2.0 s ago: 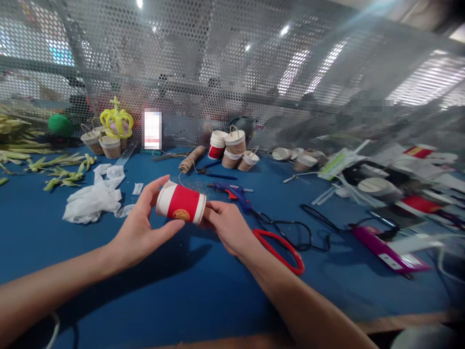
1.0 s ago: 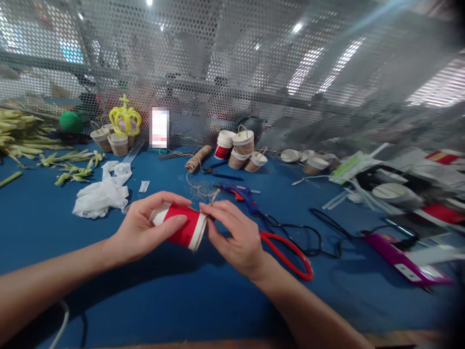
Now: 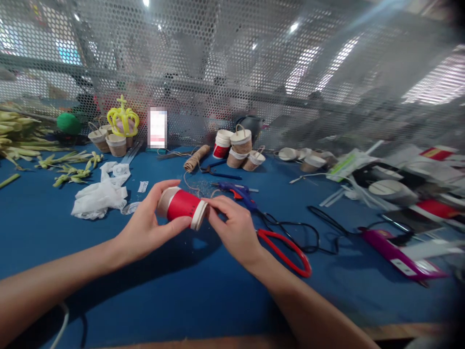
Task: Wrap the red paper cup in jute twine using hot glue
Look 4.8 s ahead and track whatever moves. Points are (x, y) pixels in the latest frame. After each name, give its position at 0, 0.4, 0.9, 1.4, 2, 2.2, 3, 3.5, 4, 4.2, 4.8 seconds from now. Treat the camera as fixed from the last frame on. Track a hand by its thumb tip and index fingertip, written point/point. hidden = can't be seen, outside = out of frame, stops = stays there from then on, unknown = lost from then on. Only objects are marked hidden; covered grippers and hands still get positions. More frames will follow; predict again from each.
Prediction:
red and white paper cup: (183, 207) (186, 199) (179, 215) stops
length of jute twine: (211, 196) (216, 193) (207, 197) (201, 209) (199, 214) (199, 214) (198, 217) stops
left hand: (188, 216)/(180, 184) (183, 209)/(170, 175) (182, 206)/(182, 185) (179, 208)/(180, 188) (180, 215)/(182, 194) (180, 215)/(182, 195) (181, 209)/(182, 191) stops
right hand: (209, 207)/(199, 203) (212, 203)/(203, 197) (205, 210)/(193, 205) (202, 213)/(201, 219) (199, 217)/(198, 224) (199, 217)/(198, 224) (198, 221)/(197, 225) (198, 218)/(197, 224) (196, 225)/(196, 226) stops

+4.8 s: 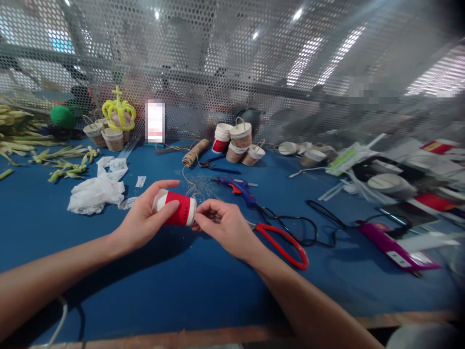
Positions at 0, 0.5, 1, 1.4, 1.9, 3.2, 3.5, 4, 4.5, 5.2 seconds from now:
blue hot glue gun: (238, 186) (238, 186) (238, 186) (238, 186) (238, 186) (238, 186) (236, 184) (249, 168) (230, 203) (226, 208)
length of jute twine: (195, 212) (197, 211) (199, 210) (203, 200) (202, 201) hidden hidden hidden hidden hidden
left hand: (178, 201)/(178, 185) (179, 202)/(180, 186) (180, 206)/(182, 190) (180, 202)/(180, 187) (178, 212)/(180, 189) (183, 203)/(185, 203) (179, 197)/(178, 197) (181, 197)/(177, 198) (178, 193)/(175, 197) (180, 197)/(175, 200)
right hand: (194, 216)/(195, 221) (195, 214)/(195, 219) (197, 211)/(200, 214) (213, 201)/(208, 199) (201, 197)/(200, 210) (230, 181)/(222, 180) (243, 191)/(249, 193) (241, 180)/(239, 180) (214, 218)/(220, 223) (214, 220)/(237, 240)

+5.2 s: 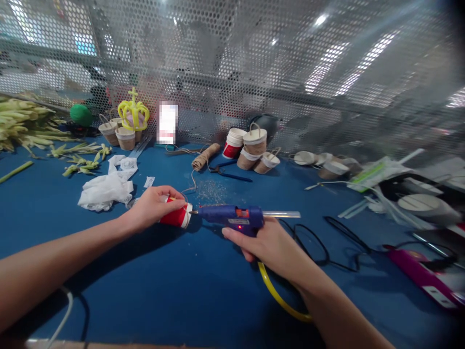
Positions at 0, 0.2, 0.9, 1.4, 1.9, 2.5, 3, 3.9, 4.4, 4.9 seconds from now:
right hand: (223, 230)/(247, 254) (222, 231)/(246, 253) (224, 228)/(247, 251) (224, 232)/(248, 253) (224, 233)/(251, 255) (223, 225)/(238, 244) (223, 225)/(242, 248) stops

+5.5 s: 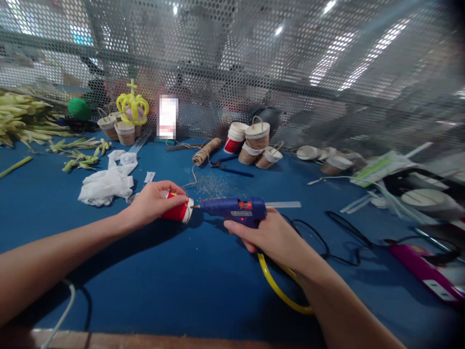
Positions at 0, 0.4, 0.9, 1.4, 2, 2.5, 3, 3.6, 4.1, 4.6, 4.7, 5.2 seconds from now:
red and white paper cup: (177, 208) (177, 207) (178, 206) (179, 203) (180, 202) (179, 202) (180, 204) (181, 206) (181, 205) (189, 220) (189, 217) (190, 224)
blue hot glue gun: (238, 209) (243, 209) (246, 205) (251, 203) (251, 206) (251, 206) (257, 195) (255, 177) (258, 190) stops
length of jute twine: hidden hidden hidden hidden hidden hidden hidden hidden (182, 187) (196, 198) (196, 193) (204, 202)
left hand: (188, 198)/(184, 200) (189, 194)/(183, 196) (190, 193)/(185, 194) (188, 192)/(184, 193) (188, 190)/(183, 191) (188, 189)/(183, 189) (189, 193)/(185, 193) (189, 199)/(187, 196) (190, 207)/(179, 164) (195, 231)/(193, 179) (198, 223)/(190, 173) (194, 241)/(210, 200)
right hand: (224, 223)/(242, 243) (226, 223)/(252, 248) (228, 218)/(249, 243) (232, 216)/(238, 232) (231, 219)/(236, 233) (231, 219)/(237, 234) (237, 208)/(233, 219) (245, 181)/(250, 192) (231, 180)/(232, 193) (199, 196)/(198, 197) (204, 192)/(200, 197) (203, 204)/(185, 211)

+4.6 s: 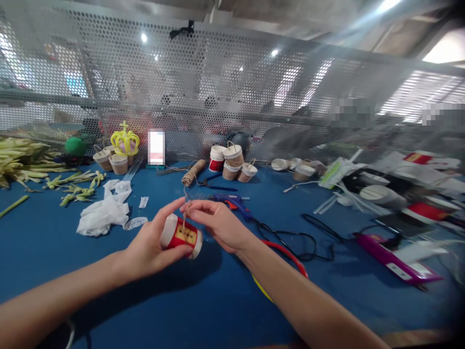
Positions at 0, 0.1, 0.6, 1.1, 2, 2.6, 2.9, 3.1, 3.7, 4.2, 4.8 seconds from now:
length of jute twine: (185, 215) (184, 211) (192, 218) (189, 224) (201, 220) stops
left hand: (188, 246)/(182, 200) (189, 238)/(178, 195) (187, 256)/(197, 216) (190, 249)/(188, 204) (188, 227)/(181, 202) (187, 227)/(181, 201) (186, 227)/(180, 201) stops
right hand: (187, 213)/(187, 214) (190, 209)/(188, 214) (190, 219)/(177, 228) (188, 230)/(190, 231) (201, 210)/(203, 212) (200, 211)/(201, 215) (200, 212)/(201, 216) (199, 213)/(200, 217) (197, 214)/(199, 220) (195, 217)/(198, 221) (193, 218)/(197, 223)

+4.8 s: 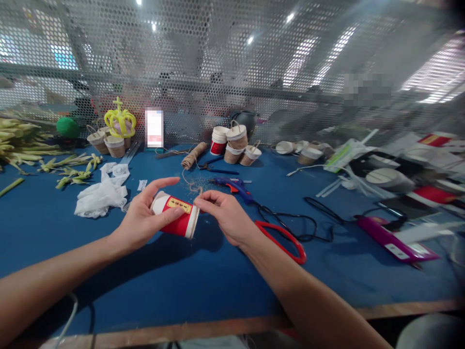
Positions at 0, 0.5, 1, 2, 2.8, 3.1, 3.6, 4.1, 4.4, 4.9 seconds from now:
red and white paper cup: (176, 215) (175, 210) (171, 205) (174, 200) (182, 217) (182, 216) (181, 214) (180, 212) (180, 219) (179, 220)
length of jute twine: (198, 202) (198, 201) (188, 207) (197, 190) (195, 193) (196, 194) (197, 198) (195, 202) (193, 209) (194, 208)
left hand: (185, 207)/(177, 181) (182, 201)/(174, 178) (177, 191)/(170, 180) (178, 198)/(178, 181) (187, 217)/(190, 204) (186, 218)/(189, 205) (182, 220)/(188, 206) (187, 217)/(190, 198) (185, 211)/(192, 209) (185, 209)/(189, 204)
right hand: (194, 200)/(198, 205) (195, 198)/(195, 205) (190, 211)/(189, 214) (206, 190)/(200, 196) (197, 201)/(202, 207) (197, 200)/(205, 205) (194, 198)/(203, 206) (190, 205)/(202, 215) (186, 210)/(199, 220) (194, 197)/(195, 209)

